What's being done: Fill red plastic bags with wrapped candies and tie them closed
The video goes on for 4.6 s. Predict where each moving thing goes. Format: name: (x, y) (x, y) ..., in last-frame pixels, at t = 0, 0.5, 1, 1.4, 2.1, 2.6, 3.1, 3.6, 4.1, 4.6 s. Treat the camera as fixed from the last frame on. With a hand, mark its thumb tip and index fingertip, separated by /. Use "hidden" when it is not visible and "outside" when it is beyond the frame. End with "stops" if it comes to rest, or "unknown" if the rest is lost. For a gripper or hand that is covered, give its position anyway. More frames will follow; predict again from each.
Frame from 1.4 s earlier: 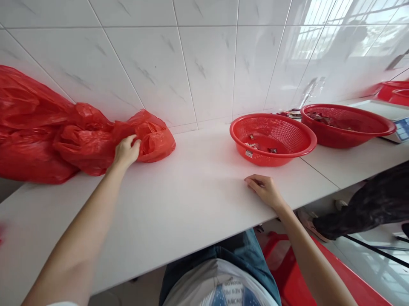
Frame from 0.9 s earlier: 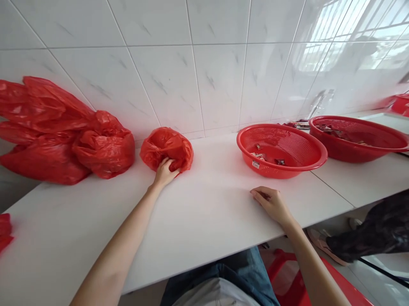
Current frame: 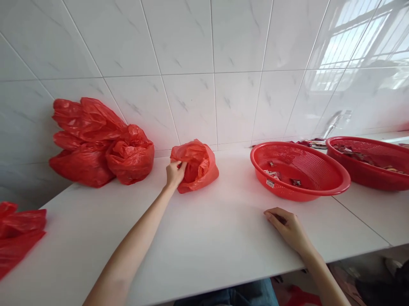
red plastic bag stuffed with crumpled bags: (196, 166) (192, 162) (190, 158) (192, 157) (191, 159) (178, 159) (173, 154) stops
thin red plastic bag with handles: (189, 160) (185, 153) (187, 147) (203, 160) (221, 172) (237, 169) (234, 183) (226, 184) (218, 184) (217, 184)
left hand: (186, 161)/(183, 169) (190, 148)/(188, 153) (189, 141)/(182, 146) (208, 167)/(209, 171) (218, 173)/(220, 172) (201, 174)/(198, 161) (222, 177)/(220, 155) (206, 168)/(204, 159) (197, 166)/(199, 162) (210, 181)/(213, 180)
right hand: (266, 213)/(264, 217) (266, 213)/(264, 219) (258, 211)/(258, 219) (231, 191)/(226, 171) (236, 180)/(230, 174) (249, 178)/(246, 159) (245, 179)/(241, 162) (241, 180)/(233, 171) (245, 179)/(244, 165) (233, 188)/(231, 193)

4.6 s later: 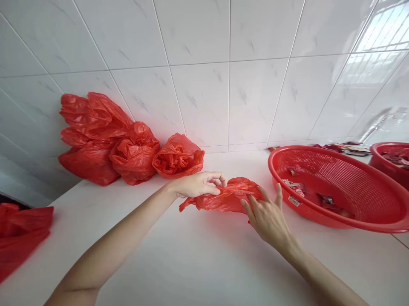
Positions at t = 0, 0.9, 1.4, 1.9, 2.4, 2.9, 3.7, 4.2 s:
thin red plastic bag with handles: (227, 196) (233, 208) (231, 206) (227, 212) (226, 215) (230, 219) (230, 213) (233, 213)
left hand: (219, 194)/(222, 192) (208, 199)/(221, 190) (210, 205)/(209, 205) (195, 223)/(198, 225) (191, 225)/(194, 224) (219, 215)/(215, 224) (200, 196)/(210, 199) (206, 216)/(200, 212)
right hand: (245, 201)/(243, 205) (249, 220)/(259, 222) (247, 216)/(261, 225) (247, 207)/(248, 218) (247, 226)/(245, 213) (248, 215)/(239, 217) (248, 230)/(236, 207) (255, 230)/(256, 221)

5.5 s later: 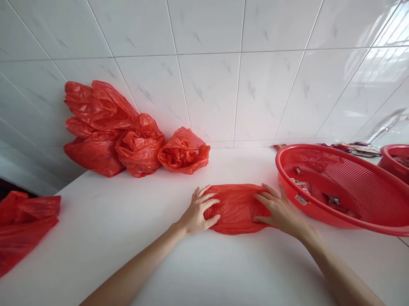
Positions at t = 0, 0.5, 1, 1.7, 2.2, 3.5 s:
left hand: (217, 215)/(220, 204) (221, 216)/(223, 203) (220, 214)/(223, 203) (220, 215)/(223, 205) (219, 215)/(222, 204) (230, 242)/(234, 247)
right hand: (254, 215)/(251, 198) (254, 209)/(251, 191) (253, 207)/(248, 193) (253, 207)/(247, 194) (252, 208)/(247, 195) (260, 196)/(252, 178)

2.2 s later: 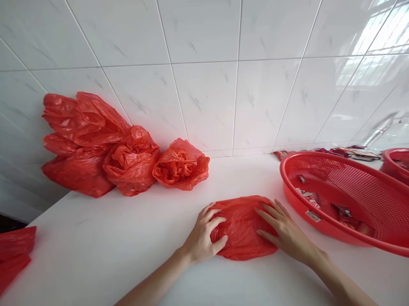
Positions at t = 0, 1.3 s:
left hand: (223, 236)/(226, 223) (240, 271)/(244, 278)
right hand: (259, 226)/(252, 211) (269, 216)/(260, 197)

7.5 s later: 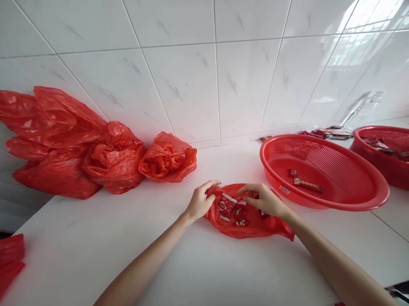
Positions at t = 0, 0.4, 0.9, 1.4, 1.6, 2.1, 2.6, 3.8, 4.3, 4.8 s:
thin red plastic bag with handles: (244, 212) (246, 205) (244, 207) (239, 204) (239, 204) (239, 197) stops
handful of red wrapped candies: (235, 210) (240, 204) (241, 207) (237, 204) (235, 203) (234, 197) stops
left hand: (210, 194)/(220, 184) (231, 203)/(240, 202) (229, 210)/(233, 207) (219, 200)/(228, 192) (219, 199)/(229, 188) (226, 195)/(229, 188) (236, 195)/(232, 183) (234, 187)/(235, 197) (237, 193)/(237, 199) (236, 189)/(239, 198)
right hand: (246, 198)/(238, 198) (252, 196)/(241, 191) (251, 208)/(240, 198) (246, 205)/(244, 203) (248, 213)/(242, 205) (253, 200)/(239, 193) (240, 201)/(231, 189) (240, 193)/(244, 202) (240, 195)/(246, 203) (238, 194)/(239, 203)

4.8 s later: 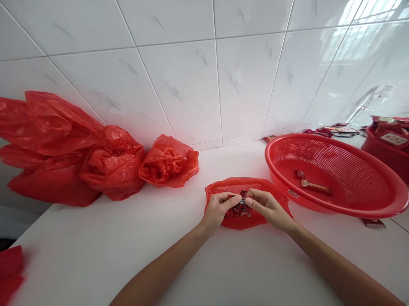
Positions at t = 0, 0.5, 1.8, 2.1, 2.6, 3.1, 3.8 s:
left hand: (243, 195)/(246, 205) (244, 198)/(248, 195) (248, 201)/(255, 208) (248, 202)/(249, 213) (241, 194)/(248, 204) (241, 193)/(243, 204) (240, 194)/(243, 205)
right hand: (245, 200)/(246, 210) (247, 200)/(244, 209) (251, 194)/(254, 206) (249, 195)/(253, 207) (244, 203)/(251, 216) (242, 210)/(254, 221) (244, 206)/(258, 217)

